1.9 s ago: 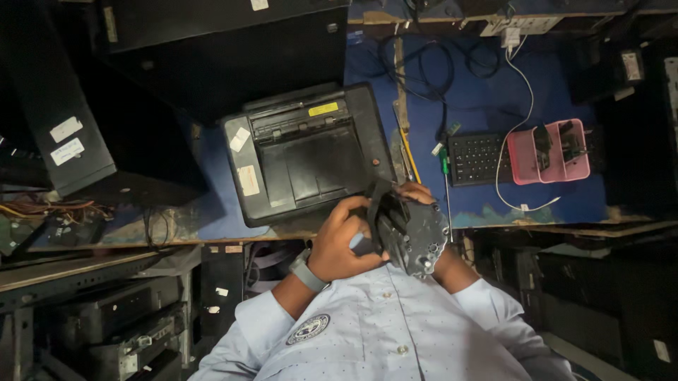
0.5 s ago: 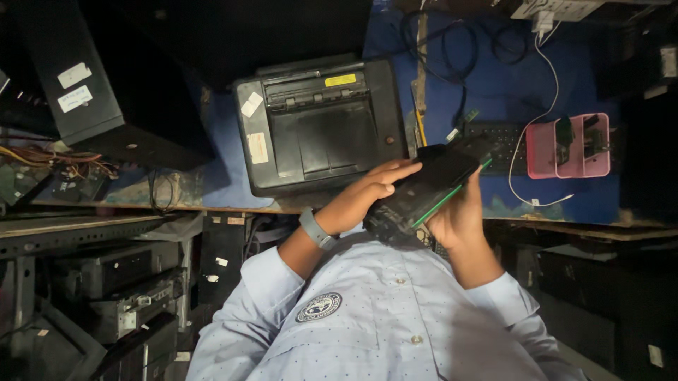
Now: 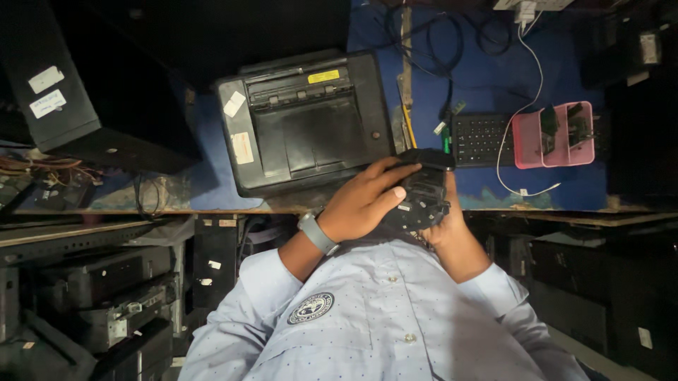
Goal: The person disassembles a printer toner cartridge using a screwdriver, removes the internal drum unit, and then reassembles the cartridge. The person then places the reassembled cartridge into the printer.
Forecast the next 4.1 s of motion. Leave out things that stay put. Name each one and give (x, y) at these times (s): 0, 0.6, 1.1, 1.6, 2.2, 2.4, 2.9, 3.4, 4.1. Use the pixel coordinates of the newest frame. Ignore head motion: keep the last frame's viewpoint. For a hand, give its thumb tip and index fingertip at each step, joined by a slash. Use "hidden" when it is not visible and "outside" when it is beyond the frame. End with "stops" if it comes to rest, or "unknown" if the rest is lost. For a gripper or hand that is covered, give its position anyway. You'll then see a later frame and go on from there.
black toner cartridge: (420, 195) (408, 205) (391, 202) (392, 198) (394, 197) (391, 197) (383, 196) (393, 197) (394, 196)
green-handled screwdriver with thick shaft: (405, 138) (405, 138) (405, 138) (405, 138) (405, 138) (443, 155) (488, 149) (491, 165) (504, 163)
left hand: (400, 192)/(414, 166) (410, 225)/(417, 171) (403, 215)/(404, 175) (394, 217)/(397, 171) (399, 217)/(383, 168) (396, 214)/(379, 168) (390, 214)/(368, 167) (405, 216)/(381, 173) (369, 213)/(363, 201)
right hand: (444, 164)/(411, 164) (411, 186)/(388, 191) (400, 194)/(389, 198) (436, 187)/(437, 187) (418, 176)/(428, 171) (415, 174)/(423, 171) (453, 170)/(457, 163) (444, 189)/(452, 181) (455, 177)/(458, 176)

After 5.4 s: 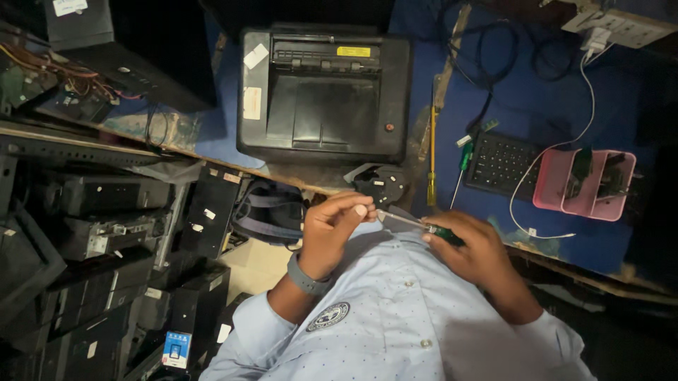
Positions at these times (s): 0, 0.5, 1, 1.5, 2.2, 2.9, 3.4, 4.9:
green-handled screwdriver with thick shaft: (432, 229) (436, 229) (437, 236) (417, 225) (376, 216) (363, 184) (347, 175) (304, 163)
left hand: (361, 209)/(369, 200) (368, 210)/(377, 204) (369, 217)/(376, 211) (364, 215)/(372, 206) (352, 206)/(362, 188) (361, 212)/(368, 166) (363, 212)/(370, 166) (365, 213)/(372, 171)
right hand: (425, 240)/(429, 220) (424, 239)/(428, 219) (426, 246)/(423, 227) (415, 245)/(415, 232) (399, 245)/(400, 233) (443, 241)/(451, 214) (461, 240)/(442, 210) (430, 231)/(411, 195)

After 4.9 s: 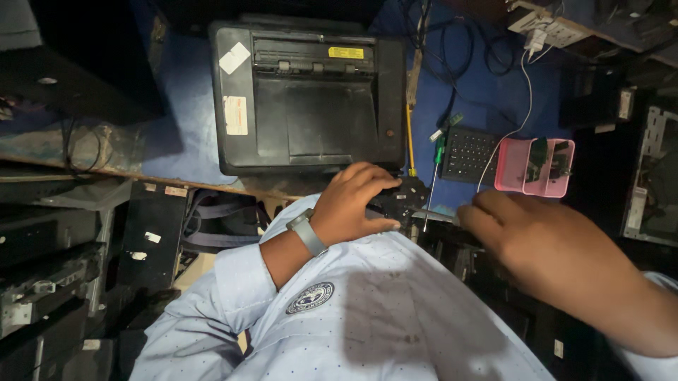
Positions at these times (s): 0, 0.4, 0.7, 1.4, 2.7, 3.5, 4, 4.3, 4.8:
black toner cartridge: (402, 199) (403, 199) (403, 197) (403, 195) (417, 205) (416, 201) stops
green-handled screwdriver with thick shaft: (456, 220) (456, 219) (459, 217) (450, 211) (457, 207) (456, 205) (463, 197) stops
left hand: (395, 227)/(398, 183) (394, 228)/(397, 182) (394, 228)/(397, 183) (395, 226)/(398, 178) (441, 222)/(453, 190) (445, 216)/(442, 193) (447, 214)/(457, 185) (446, 218)/(458, 173) (448, 216)/(458, 170)
right hand: (501, 249)/(472, 213) (495, 243)/(475, 220) (488, 242)/(493, 219) (478, 227)/(479, 210) (478, 232)/(488, 191) (441, 220)/(479, 184) (443, 208)/(476, 183) (442, 209)/(479, 176) (453, 211)/(468, 179)

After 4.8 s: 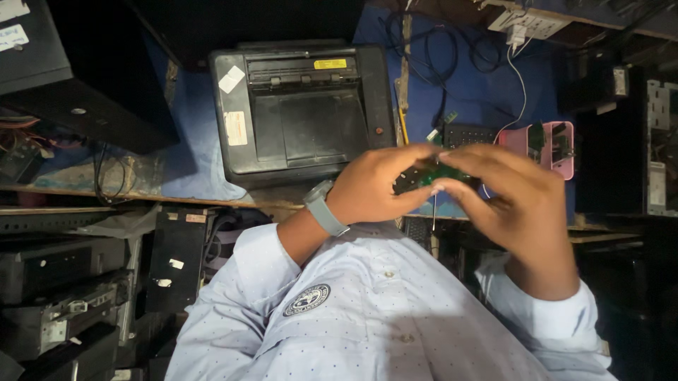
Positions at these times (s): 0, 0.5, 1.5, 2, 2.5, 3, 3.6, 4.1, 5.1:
green-handled screwdriver with thick shaft: (441, 174) (440, 176) (437, 172) (481, 176) (474, 178) (439, 184) (479, 200) (491, 221) (550, 193)
left hand: (436, 195)/(439, 150) (401, 210)/(406, 158) (399, 201)/(404, 159) (402, 204)/(402, 162) (409, 205)/(410, 155) (416, 207)/(406, 159) (454, 224)/(456, 203) (470, 239)/(475, 226) (424, 200)/(430, 193)
right hand: (434, 185)/(442, 151) (439, 189)/(446, 156) (433, 174)/(442, 153) (506, 177)/(528, 150) (459, 173)/(460, 169) (435, 185)/(437, 176) (457, 209)/(455, 204) (466, 234)/(462, 231) (603, 207)/(568, 192)

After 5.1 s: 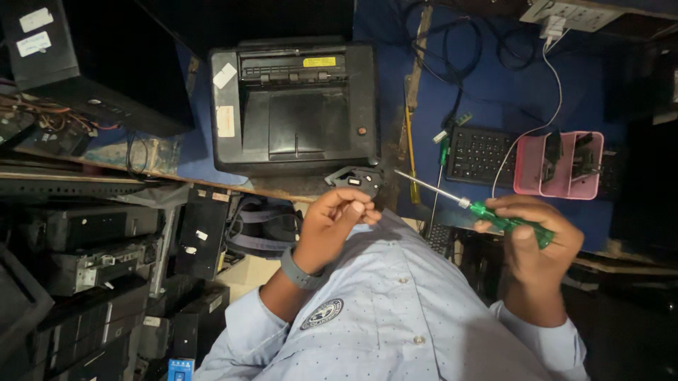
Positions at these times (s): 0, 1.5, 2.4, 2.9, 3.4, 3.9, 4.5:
black toner cartridge: (356, 181) (356, 181) (356, 181) (341, 187) (350, 184) stops
green-handled screwdriver with thick shaft: (477, 208) (438, 211) (402, 220) (457, 229) (415, 202) (406, 192) (402, 190)
left hand: (358, 204)/(367, 198) (350, 199)/(353, 193) (337, 193)/(347, 176) (336, 204)/(335, 164) (344, 206)/(345, 168) stops
right hand: (520, 229)/(503, 210) (474, 205)/(461, 205) (408, 231)/(417, 220) (458, 241)/(479, 227) (423, 229)/(430, 208) (415, 214)/(421, 196) (409, 211)/(415, 193)

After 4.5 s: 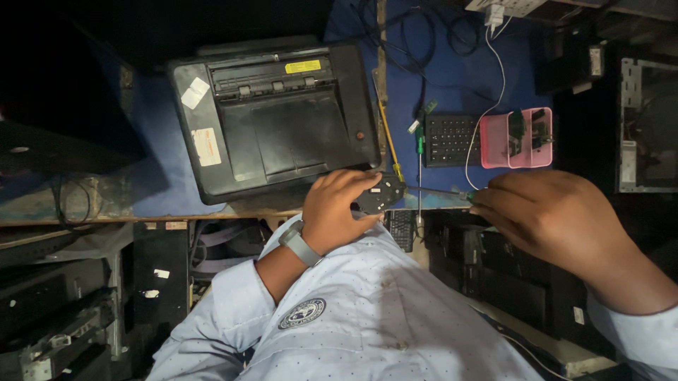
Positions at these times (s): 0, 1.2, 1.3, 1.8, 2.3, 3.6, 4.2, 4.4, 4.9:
green-handled screwdriver with thick shaft: (470, 197) (449, 195) (449, 194) (472, 183) (455, 172) (473, 207) (427, 180) (442, 163) (425, 172)
left hand: (380, 216)/(380, 178) (380, 218)/(380, 180) (381, 220)/(380, 180) (417, 206)/(415, 174) (419, 177)/(430, 164) (374, 214)/(371, 211) (381, 178)/(386, 171) (372, 172)/(375, 165) (365, 178)/(367, 174)
right hand: (482, 217)/(487, 198) (467, 225)/(463, 187) (456, 216)/(470, 179) (431, 166)/(482, 184) (448, 185)/(458, 150) (462, 217)/(474, 181) (394, 184)/(426, 160) (425, 189)/(439, 143) (388, 176)/(422, 152)

